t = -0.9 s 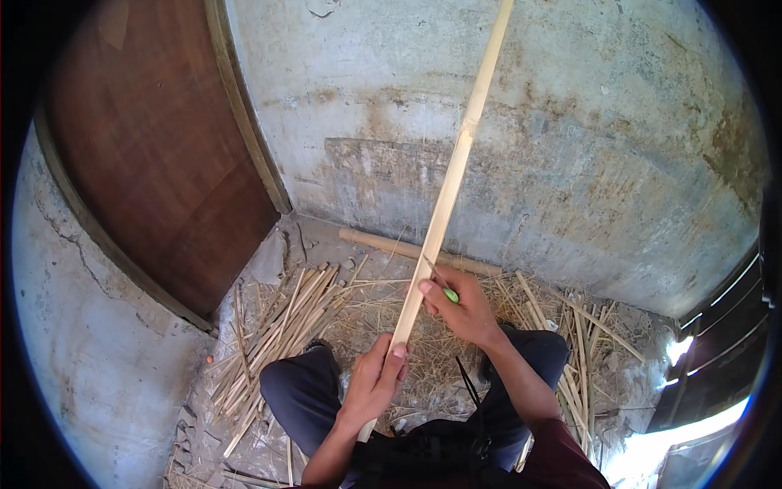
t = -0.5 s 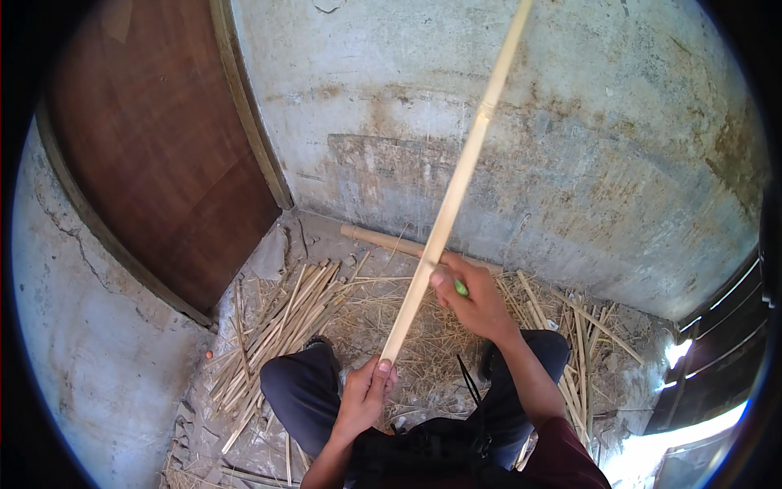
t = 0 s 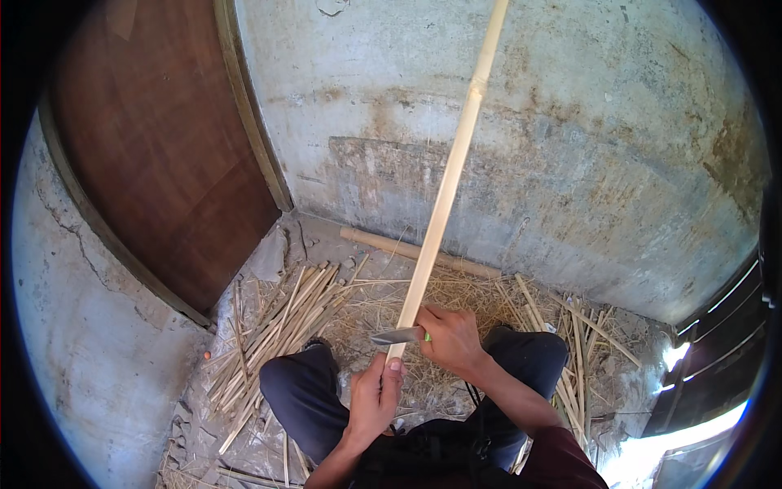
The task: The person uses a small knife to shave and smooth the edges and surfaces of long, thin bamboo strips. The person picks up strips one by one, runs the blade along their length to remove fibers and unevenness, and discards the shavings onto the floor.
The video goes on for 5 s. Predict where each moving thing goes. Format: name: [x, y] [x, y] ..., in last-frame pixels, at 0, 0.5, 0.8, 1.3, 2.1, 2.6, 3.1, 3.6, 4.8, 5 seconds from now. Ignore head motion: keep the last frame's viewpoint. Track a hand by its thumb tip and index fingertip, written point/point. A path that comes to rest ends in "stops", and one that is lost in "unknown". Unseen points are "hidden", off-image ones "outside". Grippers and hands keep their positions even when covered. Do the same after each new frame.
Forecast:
long bamboo strip: [445, 202] [474, 214] [475, 216] [481, 224] [464, 231] [447, 255] [426, 242] [461, 254] [454, 256] [459, 260]
small green-handled knife: [407, 335] [465, 264] [472, 256] [475, 260] [485, 235] [459, 266] [429, 310] [440, 316] [447, 299] [451, 305]
left hand: [395, 362]/[398, 374] [402, 380]/[403, 390] [396, 383]/[396, 402] [392, 393]/[390, 415] [367, 407]/[367, 428] [362, 391]/[349, 383] [389, 356]/[391, 375] [407, 367]/[403, 391] [402, 366]/[400, 391] [407, 371]/[401, 395]
right hand: [423, 329]/[422, 321] [465, 265]/[461, 256] [470, 255]/[469, 250] [479, 256]/[474, 245] [467, 246]/[455, 241] [433, 276]/[432, 282] [421, 325]/[429, 313] [444, 309]/[450, 302] [455, 286]/[460, 289] [458, 285]/[462, 289]

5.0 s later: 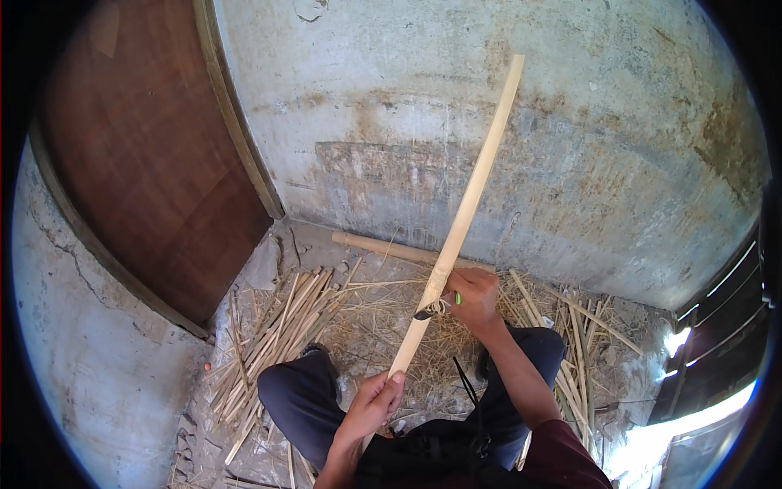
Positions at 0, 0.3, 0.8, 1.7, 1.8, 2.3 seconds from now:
long bamboo strip: [446, 260] [450, 261] [454, 263] [426, 258] [425, 263] [449, 256]
small green-handled knife: [441, 306] [444, 308] [448, 302] [425, 292] [417, 297] [474, 245]
left hand: [400, 374]/[395, 398] [403, 378]/[400, 397] [407, 378]/[407, 388] [383, 371]/[382, 376] [384, 370]/[380, 382] [398, 373]/[394, 375]
right hand: [447, 286]/[451, 289] [449, 287]/[452, 289] [453, 280]/[457, 281] [426, 301]/[432, 300] [431, 298]/[433, 291] [478, 246]/[481, 248]

